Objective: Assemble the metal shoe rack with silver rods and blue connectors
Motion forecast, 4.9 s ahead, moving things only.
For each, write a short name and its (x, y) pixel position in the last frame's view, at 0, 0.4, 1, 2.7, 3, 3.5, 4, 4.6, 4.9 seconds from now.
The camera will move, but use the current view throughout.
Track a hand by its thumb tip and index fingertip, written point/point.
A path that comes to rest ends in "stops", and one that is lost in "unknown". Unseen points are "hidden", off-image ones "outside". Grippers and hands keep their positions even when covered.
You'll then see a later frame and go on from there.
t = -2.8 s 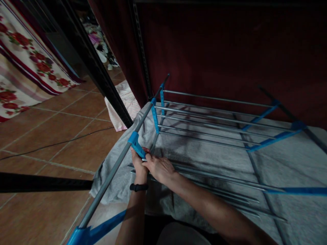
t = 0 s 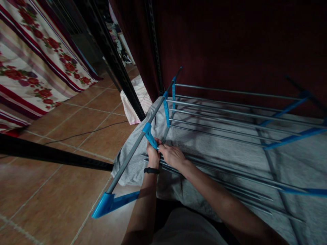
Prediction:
metal shoe rack frame with blue connectors: (217, 140) hidden hidden (238, 141) (238, 141) (238, 141) (231, 136) (231, 134) (221, 135)
silver metal rod: hidden hidden hidden (223, 174) (231, 163) (235, 159) (239, 154) (233, 148) (228, 147)
right hand: (161, 151)/(159, 150) (159, 150)/(158, 149) (160, 151)/(159, 146) (277, 185)/(265, 173) (301, 177)/(287, 164) (314, 185)/(308, 165) outside outside outside

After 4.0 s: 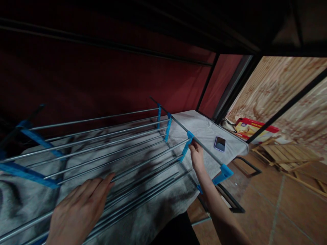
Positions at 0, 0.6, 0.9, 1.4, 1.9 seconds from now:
metal shoe rack frame with blue connectors: (123, 158) (123, 156) (118, 160) (117, 166) (117, 166)
silver metal rod: (125, 172) (126, 168) (114, 173) (126, 170) (130, 168)
left hand: (108, 190)/(115, 175) (105, 184)/(115, 172) (112, 180)/(115, 172) (104, 186)/(114, 172) unknown
right hand: (191, 145)/(189, 137) (190, 148)/(188, 141) (190, 149)/(190, 140) (144, 169)/(134, 163) (137, 171)/(134, 165)

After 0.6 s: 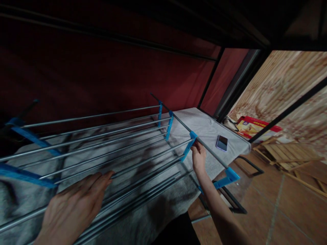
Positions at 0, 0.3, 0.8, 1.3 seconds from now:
metal shoe rack frame with blue connectors: (123, 157) (118, 161) (116, 169) (116, 169)
silver metal rod: (125, 170) (112, 177) (126, 173) (130, 170)
left hand: (102, 188)/(114, 174) (110, 184)/(114, 174) (102, 191)/(112, 175) unknown
right hand: (193, 149)/(190, 141) (192, 150)/(193, 140) (144, 172)/(134, 165) (137, 173)/(134, 168)

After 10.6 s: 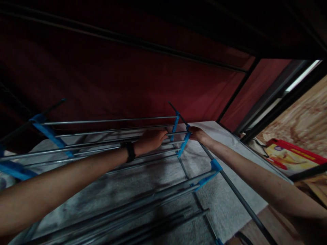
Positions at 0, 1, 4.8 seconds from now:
metal shoe rack frame with blue connectors: (125, 167) (127, 166) (137, 163)
left hand: (167, 137)/(166, 138) (168, 136)/(165, 140) outside

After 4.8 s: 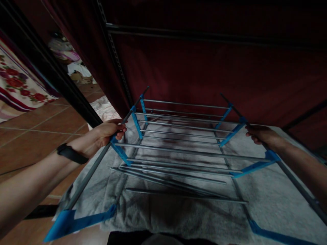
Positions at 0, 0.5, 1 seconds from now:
left hand: (128, 129)/(128, 123) (119, 127)/(124, 129) (120, 173)/(124, 164)

